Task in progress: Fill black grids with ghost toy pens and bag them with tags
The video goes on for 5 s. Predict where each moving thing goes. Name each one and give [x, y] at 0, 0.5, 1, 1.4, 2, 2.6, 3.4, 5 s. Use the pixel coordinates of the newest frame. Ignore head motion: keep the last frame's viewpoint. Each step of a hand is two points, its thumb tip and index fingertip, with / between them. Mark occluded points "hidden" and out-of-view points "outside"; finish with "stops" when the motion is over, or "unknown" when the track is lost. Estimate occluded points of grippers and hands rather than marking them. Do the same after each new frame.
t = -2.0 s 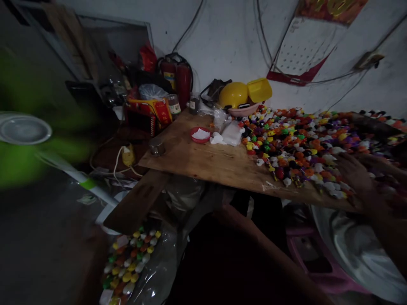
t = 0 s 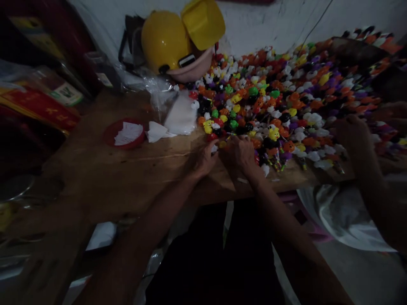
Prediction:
white ghost toy pen: [214, 149] [208, 144] [215, 155] [224, 171] [243, 202] [262, 233] hidden hidden
small yellow toy pen: [222, 144] [220, 142] [222, 156] [227, 173] [244, 202] [263, 232] [261, 240] hidden
left hand: [216, 153]/[218, 142] [208, 136]/[212, 137] [213, 142]/[219, 152] [226, 156]/[224, 168] [265, 201]/[258, 207] [277, 232]/[268, 226] [274, 244]/[266, 241] unknown
right hand: [231, 143]/[230, 143] [227, 138]/[222, 138] [227, 159]/[220, 155] [236, 179]/[231, 178] [258, 214]/[253, 219] [277, 248]/[265, 239] [272, 253]/[264, 241] unknown

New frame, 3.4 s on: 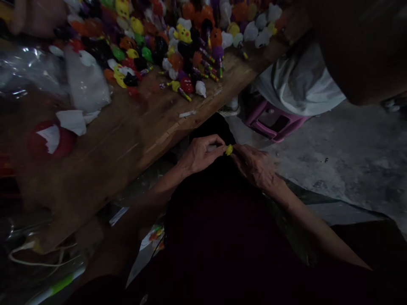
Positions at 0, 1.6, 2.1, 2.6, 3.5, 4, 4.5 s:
black plastic grid: hidden hidden hidden [261, 133] [134, 128] [155, 125] [153, 127]
white ghost toy pen: hidden hidden hidden [151, 138] [161, 144] [144, 120] [116, 63]

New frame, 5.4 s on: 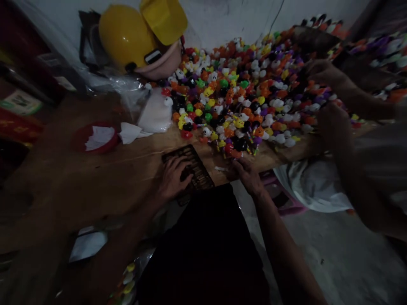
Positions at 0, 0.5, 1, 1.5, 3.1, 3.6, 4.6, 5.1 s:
black plastic grid: [190, 172] [198, 167] [201, 166] [195, 172] [191, 165] [192, 163] [187, 161] [185, 151]
black-headed toy pen with orange collar: [240, 145] [225, 129] [216, 139] [221, 146] [176, 134] [169, 137] [171, 142] [166, 144]
left hand: [191, 173]/[192, 165] [204, 175]/[205, 165] [185, 159]/[188, 152] [194, 157]/[196, 144] [176, 156]/[163, 145] [171, 159]/[162, 146] [169, 150]/[169, 148] [165, 153]/[167, 154]
right hand: [230, 161]/[228, 165] [219, 146]/[227, 152] [207, 157]/[207, 160] [208, 164]/[207, 166] [160, 149]/[166, 152] [158, 154]/[162, 156] [169, 154]/[166, 153] [180, 167]/[176, 155]

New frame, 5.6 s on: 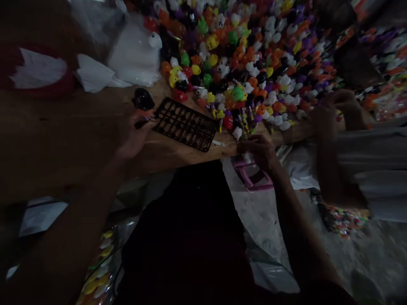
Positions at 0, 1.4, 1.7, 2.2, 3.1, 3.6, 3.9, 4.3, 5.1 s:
black plastic grid: [184, 125] [200, 140] [196, 135] [197, 136] [205, 129] [204, 136] [201, 126] [201, 126] [204, 142]
black-headed toy pen with orange collar: [143, 99] [173, 111] [174, 112] [175, 112] [179, 111] [182, 111] [174, 111] [166, 111] [175, 122]
white skull toy pen: hidden [197, 98] [198, 95] [184, 99] [184, 107] [190, 104] [182, 98] [182, 98] [189, 114]
left hand: [158, 120]/[154, 119] [174, 127]/[175, 120] [173, 124]/[174, 123] [174, 124]/[175, 123] [185, 108]/[190, 96] [193, 113]/[198, 102] [193, 111]/[195, 88] [181, 127]/[164, 92] [186, 125]/[181, 125]
right hand: [253, 148]/[243, 144] [180, 109]/[186, 114] [178, 113]/[181, 115] [174, 115]/[176, 117] [176, 124]/[176, 126] [226, 101]/[222, 103] [216, 98]/[213, 98] [223, 80]/[222, 81] [201, 84]/[202, 90]

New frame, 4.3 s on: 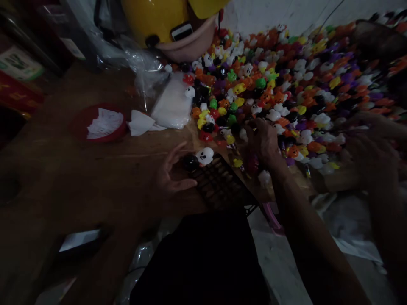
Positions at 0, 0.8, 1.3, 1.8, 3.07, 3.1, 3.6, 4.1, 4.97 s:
black plastic grid: [221, 184] [223, 189] [221, 186] [216, 184] [209, 187] [209, 186] [219, 188] [221, 183] [222, 179]
black-headed toy pen: hidden hidden [237, 126] [230, 150] [218, 149] [219, 150] [221, 151] [221, 146] [225, 141]
yellow cat-head toy pen: hidden hidden hidden hidden hidden hidden hidden [261, 144] [237, 134]
left hand: [202, 180]/[189, 142] [207, 168]/[202, 167] [206, 167]/[201, 165] [186, 174]/[189, 144] [226, 161]/[230, 145] [225, 160]/[229, 147] [221, 157]/[228, 150] unknown
right hand: [246, 125]/[246, 125] [225, 127]/[225, 131] [225, 132]/[228, 132] [219, 160]/[220, 159] [209, 159]/[209, 161] [210, 160]/[210, 161] [279, 154]/[279, 156] [251, 158]/[254, 155] [224, 148]/[224, 149]

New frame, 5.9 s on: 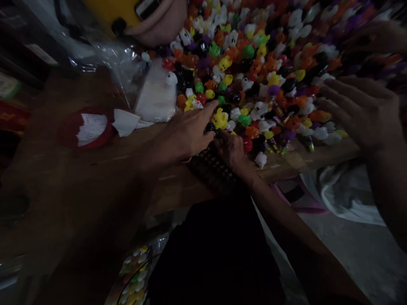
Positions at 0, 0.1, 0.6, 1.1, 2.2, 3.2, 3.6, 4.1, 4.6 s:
black plastic grid: [215, 168] [213, 166] [219, 165] [223, 168] [237, 172] [233, 164] [225, 169] [221, 167] [218, 168]
black-headed toy pen with orange collar: [181, 150] [181, 150] [181, 150] [181, 151] [190, 148] [187, 148] [183, 148] [178, 144] [184, 136]
white skull toy pen: [195, 138] [195, 138] [195, 138] [194, 140] [203, 134] [200, 135] [197, 138] [194, 134] [200, 128]
yellow cat-head toy pen: [220, 119] [218, 118] [215, 114] [218, 117] [225, 111] [220, 112] [221, 115] [219, 116] [230, 111]
orange pumpkin toy pen: hidden hidden hidden hidden [210, 152] [201, 155] [196, 158] [190, 152] [197, 145]
green-headed toy pen: [244, 120] [244, 120] [244, 120] [244, 120] [244, 120] [244, 120] [244, 120] [240, 128] hidden
left hand: [211, 130]/[215, 100] [220, 97]/[220, 69] [87, 77]/[117, 84] [189, 162]/[188, 158] [198, 170]/[190, 158] [198, 167]/[189, 157] [199, 167]/[190, 159] [196, 164]/[187, 163] [195, 161]/[195, 157]
right hand: [209, 136]/[211, 139] [211, 136]/[210, 135] [272, 145]/[266, 142] [264, 143]/[260, 143] [193, 171]/[195, 171] [192, 171]/[196, 174] [259, 132]/[256, 135] [245, 148]/[239, 153] unknown

